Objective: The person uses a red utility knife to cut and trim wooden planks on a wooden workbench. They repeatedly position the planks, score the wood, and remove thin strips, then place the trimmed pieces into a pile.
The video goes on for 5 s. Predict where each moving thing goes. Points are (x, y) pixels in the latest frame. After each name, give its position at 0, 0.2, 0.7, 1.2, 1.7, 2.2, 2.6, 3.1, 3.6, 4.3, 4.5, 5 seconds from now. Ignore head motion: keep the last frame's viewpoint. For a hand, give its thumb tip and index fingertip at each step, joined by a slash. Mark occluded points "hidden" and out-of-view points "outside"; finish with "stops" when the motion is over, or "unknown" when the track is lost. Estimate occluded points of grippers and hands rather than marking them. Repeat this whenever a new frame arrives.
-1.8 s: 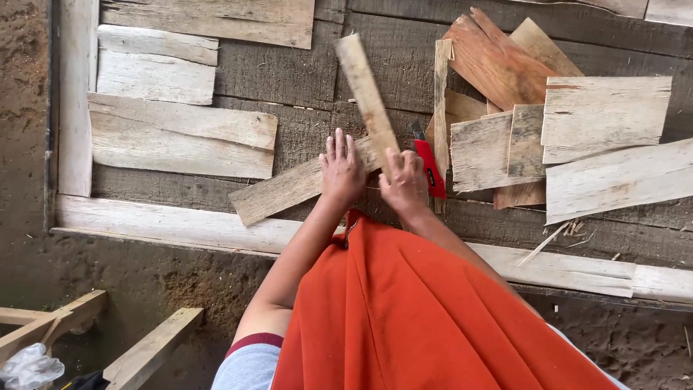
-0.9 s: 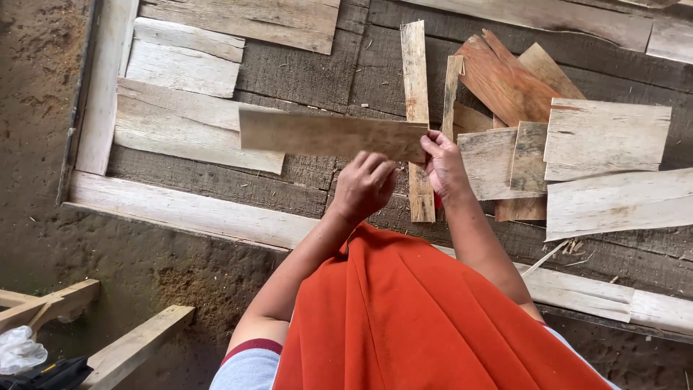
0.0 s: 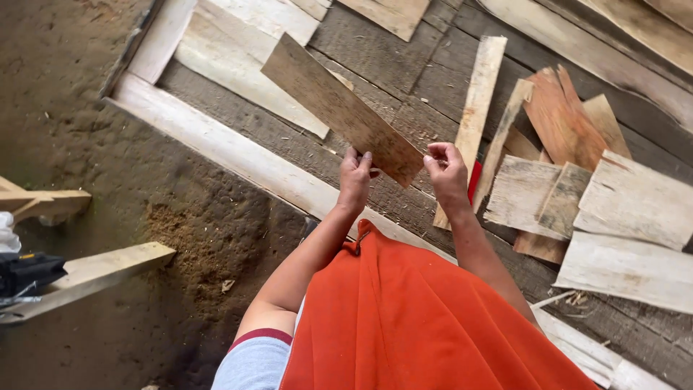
stained rectangular veneer plank: (343, 110) (332, 114) (255, 113) (227, 115) (223, 110) (218, 100) (216, 100) (224, 103) (220, 100) stops
left hand: (368, 153)/(369, 148) (358, 156)/(358, 153) (263, 147)/(237, 124) (234, 125)/(222, 106) (228, 118)/(217, 101) (229, 119)/(218, 102) (230, 119)/(217, 100) (243, 132)/(213, 98) (244, 131)/(212, 98) (241, 131)/(211, 97) (241, 131)/(211, 98) (234, 118)/(208, 89)
right hand: (424, 158)/(429, 148) (375, 179)/(388, 151) (307, 167)/(309, 139) (270, 152)/(267, 127) (268, 152)/(266, 128) (266, 151)/(263, 127) (265, 151)/(263, 126) (285, 159)/(290, 132) (280, 159)/(285, 131) (272, 151)/(272, 121) stops

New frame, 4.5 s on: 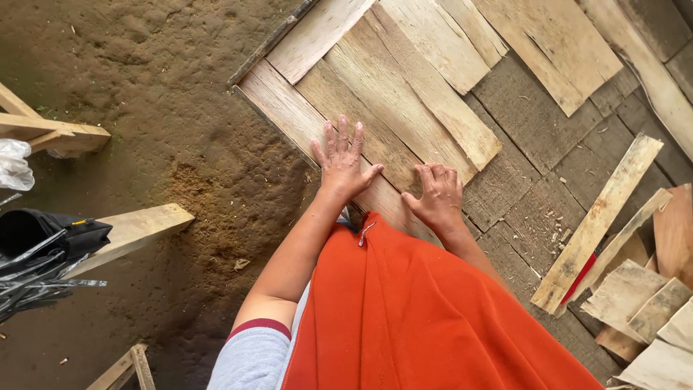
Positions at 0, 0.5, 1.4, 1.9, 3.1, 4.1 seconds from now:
left hand: (382, 170)/(360, 127) (377, 154)/(359, 115) (383, 157)/(369, 108) (388, 163)/(370, 105) (390, 166)/(379, 108) (420, 79)/(408, 44)
right hand: (406, 197)/(417, 169) (409, 196)/(420, 167) (411, 195)/(419, 167) (411, 197)/(419, 167) (419, 196)/(426, 171) (447, 143)/(467, 120)

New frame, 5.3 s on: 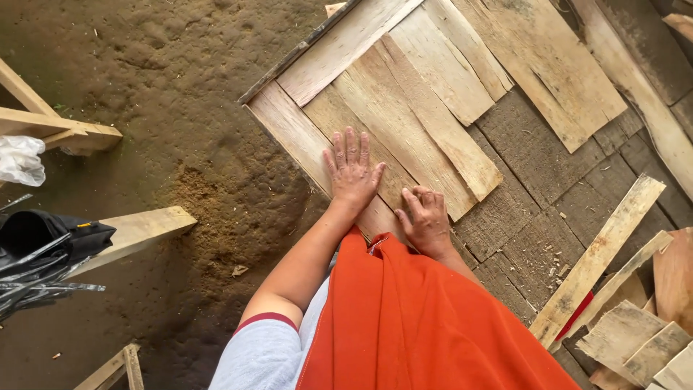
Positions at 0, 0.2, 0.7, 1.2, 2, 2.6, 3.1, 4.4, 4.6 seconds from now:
red utility knife: (576, 314) (576, 314) (576, 314) (576, 314) (576, 314) (595, 312) (578, 302) (591, 333) (591, 333)
long narrow wooden slat: (598, 261) (598, 261) (598, 261) (598, 261) (601, 265) (606, 253) (600, 247) (602, 241) (602, 241)
long wide pale veneer sheet: outside outside outside outside outside outside outside (636, 383) outside
thin ragged wood strip: (614, 283) (614, 283) (614, 283) (614, 283) (614, 283) (614, 283) (611, 263) (623, 315) (623, 315)
left hand: (384, 166)/(364, 134) (384, 167)/(364, 135) (388, 174)/(372, 143) (459, 271)/(477, 248) (540, 322)/(543, 304) (563, 312)/(561, 307) (555, 303)/(555, 298) outside/(668, 380) outside
right hand: (397, 210)/(404, 190) (397, 212)/(404, 190) (402, 227)/(405, 211) (481, 276)/(493, 265) (562, 330)/(589, 315) (575, 332)/(590, 325) (567, 320)/(590, 312) outside outside

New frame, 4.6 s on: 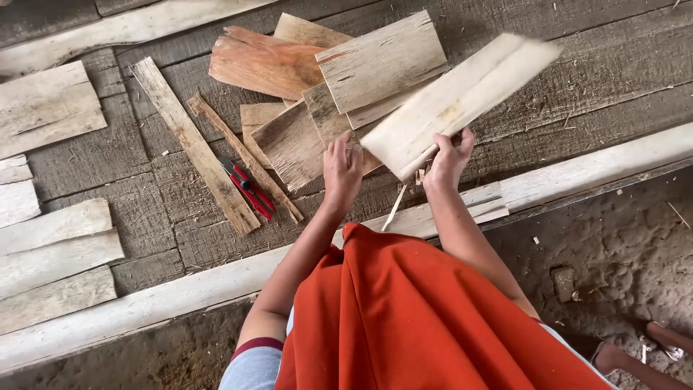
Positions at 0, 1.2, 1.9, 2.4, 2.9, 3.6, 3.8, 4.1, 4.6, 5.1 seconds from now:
red utility knife: (250, 190) hidden hidden hidden hidden hidden hidden hidden (227, 177) (214, 184)
long wide pale veneer sheet: (457, 105) (218, 142) (228, 129) (237, 125) (254, 131) (261, 142) (261, 143) (247, 152) (192, 201) (192, 203)
thin ragged wood strip: (245, 155) hidden hidden hidden (294, 126) (339, 124) stops
reddish-brown veneer sheet: (267, 63) (267, 63) (267, 63) (283, 57) (345, 68) (369, 65) stops
squarish pale veneer sheet: (382, 67) (382, 67) (410, 71) (420, 70) (476, 36) (488, 32) stops
small dark-stained veneer piece: (327, 114) (327, 114) (346, 118) (357, 112) (430, 83) (458, 72) stops
short greyish veneer sheet: (288, 144) (300, 146) (311, 137) (319, 129) (397, 109) (424, 100) stops
tan veneer sheet: (309, 29) (309, 29) (309, 29) (315, 31) (363, 29) (386, 23) stops
brown veneer piece: (258, 122) (258, 122) (255, 122) (271, 110) (372, 133) (378, 113) stops
narrow reddish veneer piece: (368, 163) (368, 163) (368, 163) (371, 161) (451, 134) (478, 124) stops
thin pale wood splinter: (395, 206) (395, 206) (395, 206) (395, 206) (417, 174) (424, 170) stops
left hand: (357, 151)/(350, 133) (205, 217)/(187, 202) (208, 199)/(199, 186) (214, 188)/(207, 176) (231, 183)/(223, 170) (236, 193)/(228, 180) (241, 195)/(230, 184) (226, 198)/(216, 191) (175, 241)/(166, 239) (169, 243)/(159, 238)
right hand: (435, 136)/(463, 127) (261, 187)/(249, 173) (262, 177)/(253, 162) (278, 158)/(267, 129) (320, 135)/(308, 113) (273, 156)/(277, 152) (273, 160)/(276, 157) (252, 167)/(256, 161) (226, 209)/(223, 182) (210, 197)/(219, 175)

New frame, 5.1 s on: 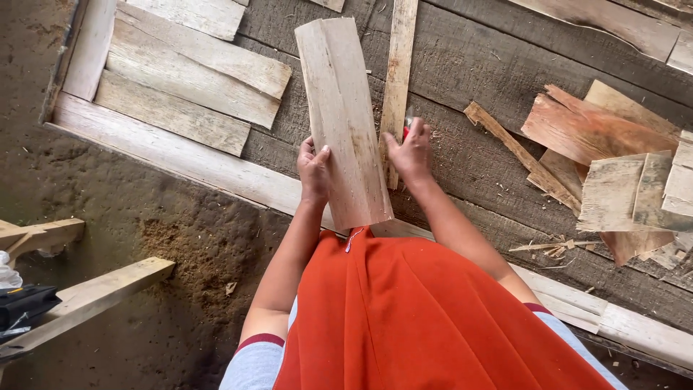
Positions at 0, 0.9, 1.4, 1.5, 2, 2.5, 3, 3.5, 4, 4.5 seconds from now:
red utility knife: (407, 130) (467, 135) (487, 138) (488, 140) (466, 137) (435, 150) (433, 153) (443, 163) (452, 173) (424, 186)
long narrow wooden slat: (397, 85) (510, 63) (528, 53) (529, 51) outside (517, 10) (519, 4) (504, 29) (518, 61) (522, 64)
long wide pale veneer sheet: (343, 122) (395, 110) (401, 103) (402, 101) (399, 102) (391, 98) (394, 104) stops
left hand: (326, 147)/(318, 136) (377, 132)/(364, 115) (418, 139)/(429, 110) (423, 140)/(427, 112) (406, 132)/(418, 104) (413, 120)/(412, 87) (412, 124)/(411, 89) (412, 129)/(410, 89) (417, 131)/(414, 87) (408, 131)/(415, 88)
right hand: (388, 135)/(411, 124) (446, 147)/(469, 136) (472, 145)/(486, 144) (474, 146)/(487, 146) (447, 138)/(462, 119) (427, 153)/(435, 126) (425, 156)/(432, 129) (426, 164)/(428, 141) (438, 180)/(442, 173) (407, 191)/(433, 179)

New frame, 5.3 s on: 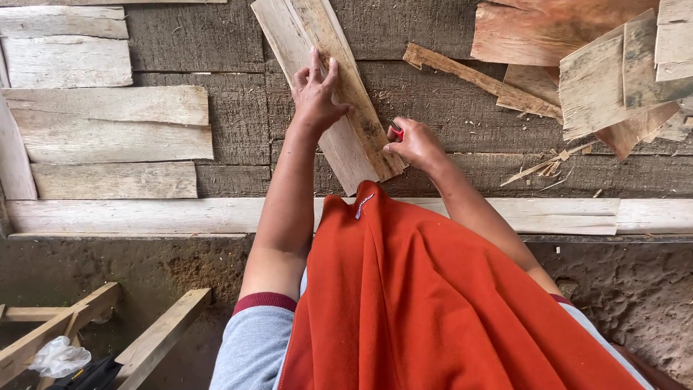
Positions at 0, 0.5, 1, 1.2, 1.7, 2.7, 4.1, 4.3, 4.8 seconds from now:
red utility knife: (396, 134) (392, 135) (390, 136) (390, 136) (389, 134) outside (326, 2) (331, 13) (347, 48)
long narrow wooden slat: (346, 76) (341, 72) (337, 68) stops
left hand: (352, 111)/(334, 59) (354, 110)/(331, 55) (353, 108)/(331, 50) (354, 107)/(332, 49) (351, 106)/(332, 48) (349, 110)/(324, 36) (339, 103)/(322, 28) (342, 104)/(323, 29) (345, 103)/(323, 29)
right hand: (385, 151)/(392, 141) (386, 150)/(378, 111) (385, 152)/(377, 111) (385, 151)/(377, 111) (385, 151)/(376, 112) (336, 21)/outside (345, 41)/(334, 2) (350, 54)/(337, 16) (363, 82)/(353, 45)

